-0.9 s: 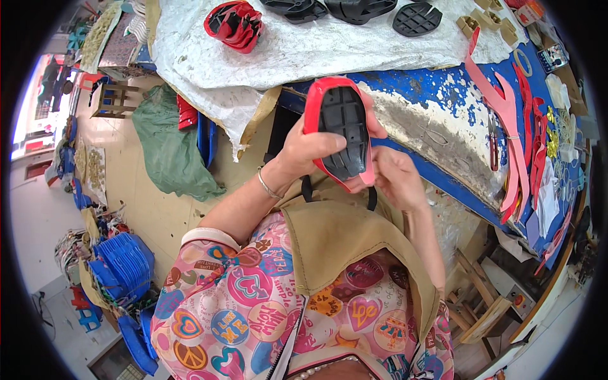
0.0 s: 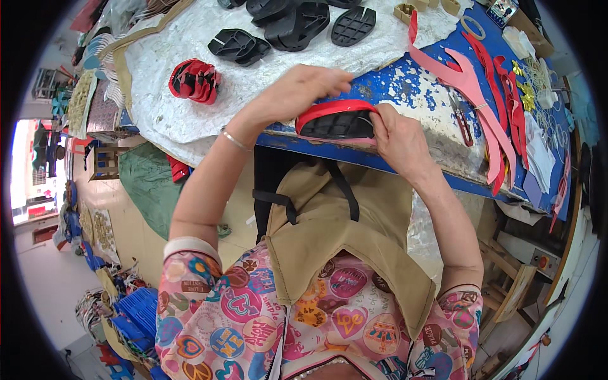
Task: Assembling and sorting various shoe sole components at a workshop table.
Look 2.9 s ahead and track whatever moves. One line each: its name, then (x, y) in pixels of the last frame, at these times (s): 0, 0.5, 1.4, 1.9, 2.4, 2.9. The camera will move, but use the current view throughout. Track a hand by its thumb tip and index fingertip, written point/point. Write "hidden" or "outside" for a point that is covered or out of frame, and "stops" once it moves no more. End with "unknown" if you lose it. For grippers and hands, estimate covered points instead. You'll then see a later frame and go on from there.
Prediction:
black shoe sole with red trim: (337, 123) (353, 118) (353, 121) (355, 104) (363, 142) (365, 134)
left hand: (336, 72)/(354, 75) (358, 115)/(355, 98) (345, 122)/(357, 105) (349, 97)/(345, 66) (342, 129)/(341, 85) (331, 149)/(339, 161)
right hand: (371, 116)/(379, 118) (373, 116)/(381, 118) (372, 124)/(378, 122) (381, 109)/(381, 115) (362, 137)/(359, 123) (363, 127)/(363, 117)

